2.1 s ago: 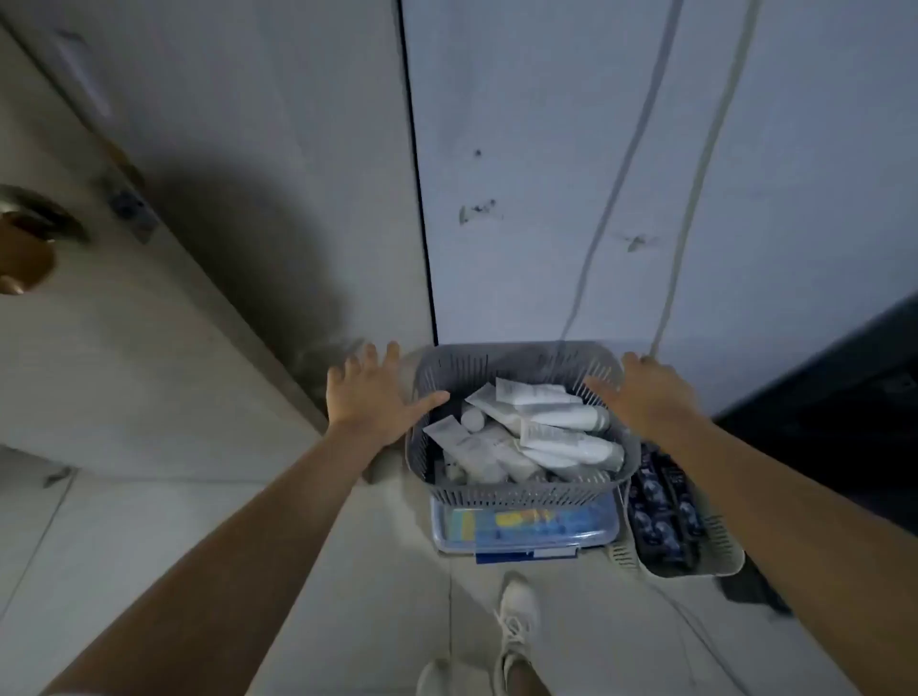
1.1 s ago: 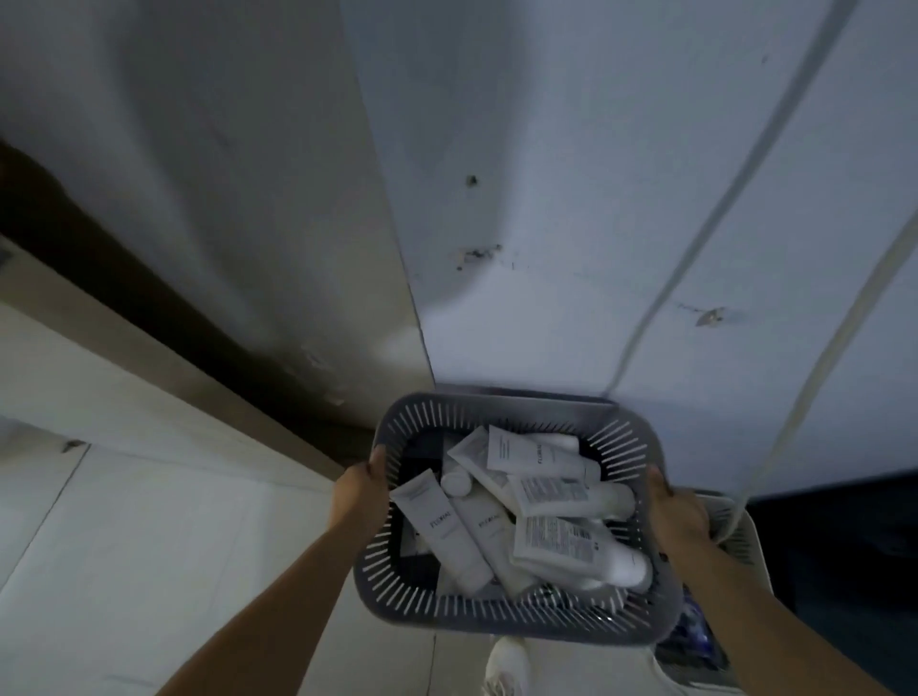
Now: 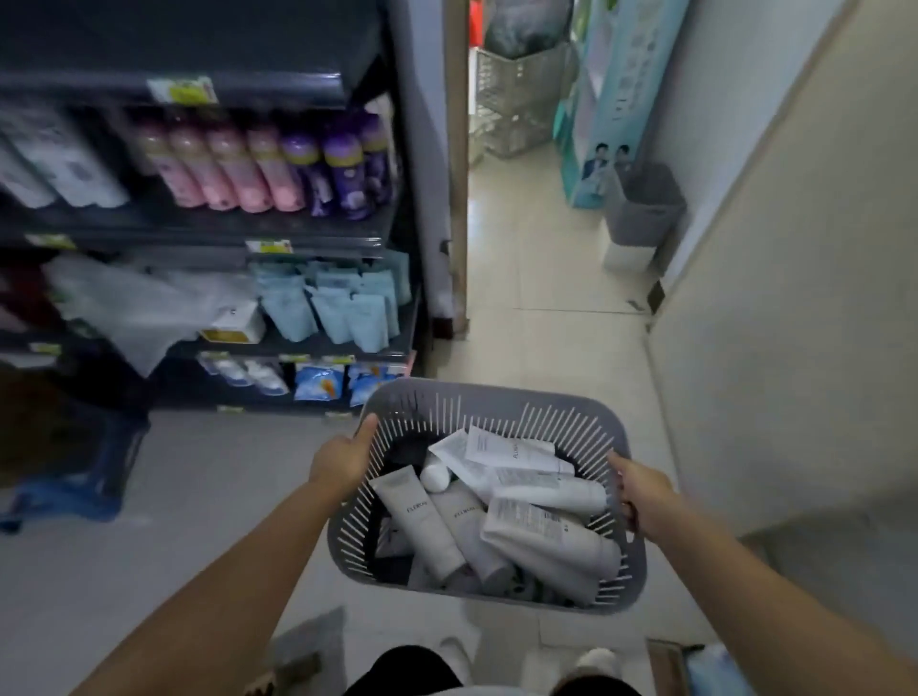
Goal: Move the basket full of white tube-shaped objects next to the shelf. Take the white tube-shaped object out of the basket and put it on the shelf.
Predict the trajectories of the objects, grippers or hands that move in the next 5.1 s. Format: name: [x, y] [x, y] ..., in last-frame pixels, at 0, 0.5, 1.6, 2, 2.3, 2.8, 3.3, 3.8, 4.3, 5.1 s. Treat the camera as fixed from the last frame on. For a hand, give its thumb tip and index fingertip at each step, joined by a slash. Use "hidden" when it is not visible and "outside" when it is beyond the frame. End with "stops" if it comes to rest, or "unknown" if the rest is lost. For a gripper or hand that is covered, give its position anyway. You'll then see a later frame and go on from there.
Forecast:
gray slotted plastic basket: [488, 495] [235, 415] outside outside outside outside outside stops
white Floral tube: [419, 522] [419, 522] [419, 522] [419, 522] [419, 522] [419, 522] [419, 522] [419, 522] outside outside
white Floral tube: [552, 538] [552, 538] [552, 538] [552, 538] [552, 538] [552, 538] [552, 538] [552, 538] outside outside
left hand: [377, 411]/[364, 471] [40, 420]/[77, 487] outside outside outside outside outside outside outside outside
right hand: [605, 453]/[621, 480] [299, 319]/[315, 332] outside outside outside outside outside outside outside outside

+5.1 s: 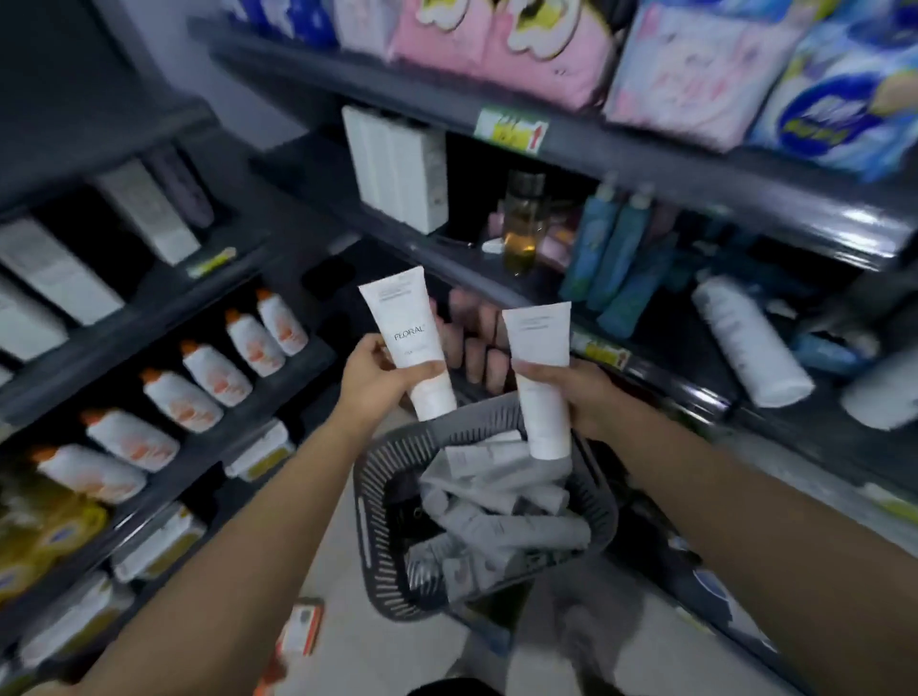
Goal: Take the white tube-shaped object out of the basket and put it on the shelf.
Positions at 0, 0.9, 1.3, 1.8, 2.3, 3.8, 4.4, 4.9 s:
white Floral tube: [410, 342] outside outside outside outside hidden hidden hidden
white Floral tube: [542, 379] outside outside outside outside outside hidden hidden
left hand: [441, 371]/[406, 352] outside outside outside unknown

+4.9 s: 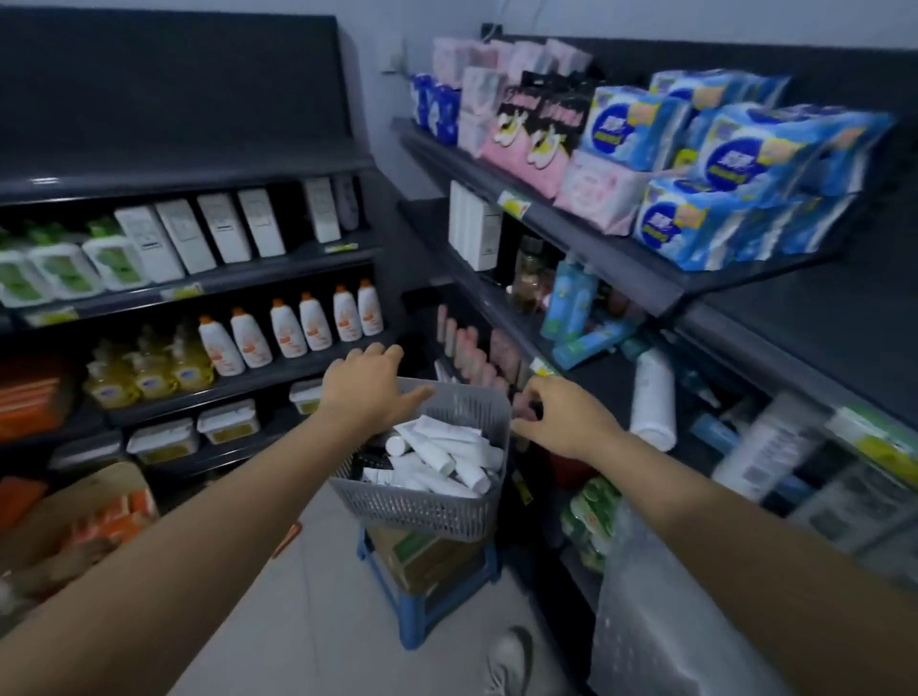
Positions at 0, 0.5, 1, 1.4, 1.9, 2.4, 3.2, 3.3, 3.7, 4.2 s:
white Floral tube: hidden [434, 524] [434, 524] [419, 512] [413, 442] [641, 265] hidden hidden hidden hidden
white Floral tube: hidden [464, 445] [464, 445] [457, 446] [483, 411] [774, 326] hidden hidden hidden hidden
left hand: [434, 382]/[399, 348] [400, 391]/[373, 391] [382, 436]/[373, 443] [434, 462]/[398, 464] [418, 416]/[412, 419] [635, 289]/[618, 239] unknown
right hand: [510, 421]/[530, 409] [467, 410]/[473, 408] [433, 498]/[438, 470] [426, 441]/[452, 432] [449, 390]/[483, 390] [704, 282]/[778, 294] unknown

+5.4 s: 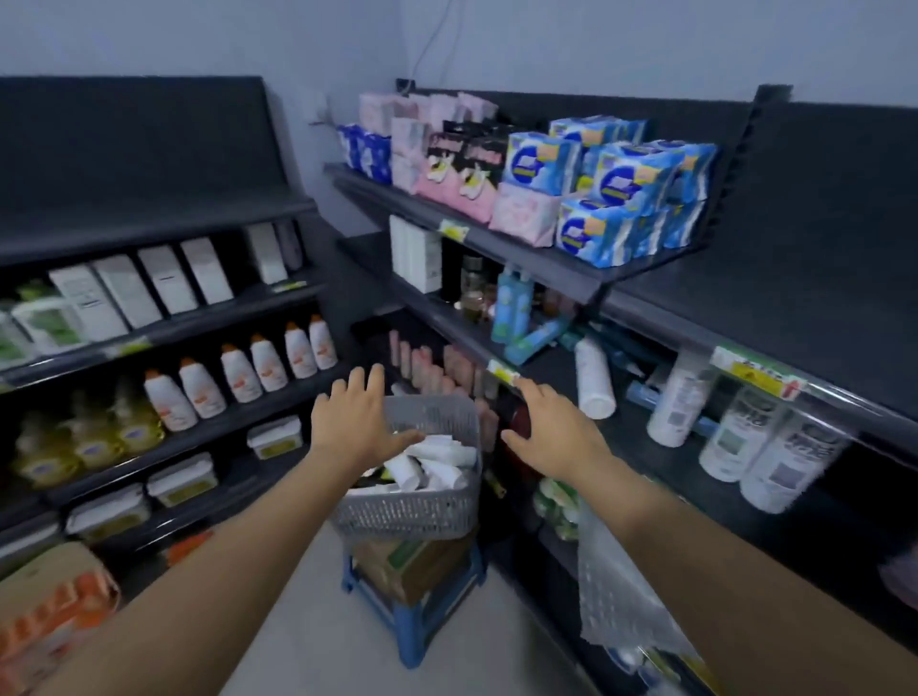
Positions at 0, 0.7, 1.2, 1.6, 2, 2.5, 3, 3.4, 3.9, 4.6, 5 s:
white Floral tube: hidden [398, 444] [399, 466] [360, 461] [347, 402] [430, 336] outside outside outside outside hidden
white Floral tube: [422, 456] [422, 456] [423, 459] [421, 463] [414, 423] [524, 354] outside hidden hidden hidden hidden
left hand: [431, 426]/[377, 356] [394, 446]/[355, 439] [412, 468]/[387, 466] [383, 459]/[373, 471] [364, 420]/[333, 403] [446, 356]/[421, 327] outside outside outside unknown
right hand: [501, 427]/[517, 377] [439, 447]/[443, 435] [418, 451]/[426, 438] [421, 459]/[417, 438] [404, 422]/[417, 404] [490, 345]/[528, 343] outside unknown

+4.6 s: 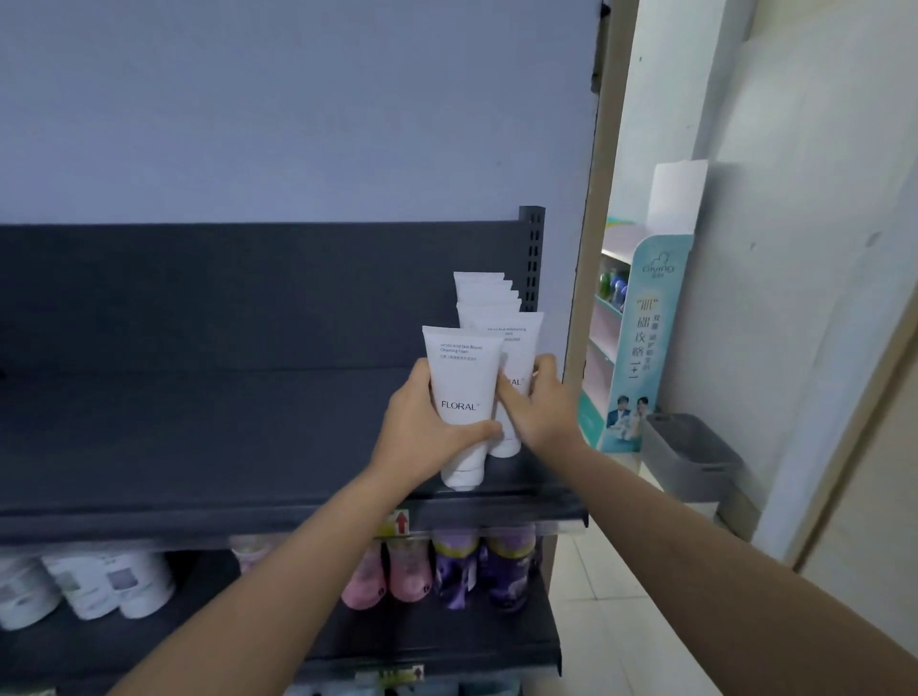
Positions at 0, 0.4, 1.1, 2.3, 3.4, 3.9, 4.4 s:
white Floral tube: [463, 406] [494, 409] stops
white Floral tube: [511, 382] [492, 384] stops
left hand: [499, 429]/[459, 375] [533, 436]/[488, 384] [499, 469]/[418, 397] unknown
right hand: [493, 371]/[523, 378] [507, 375]/[500, 380] [565, 391]/[570, 379] outside outside outside outside

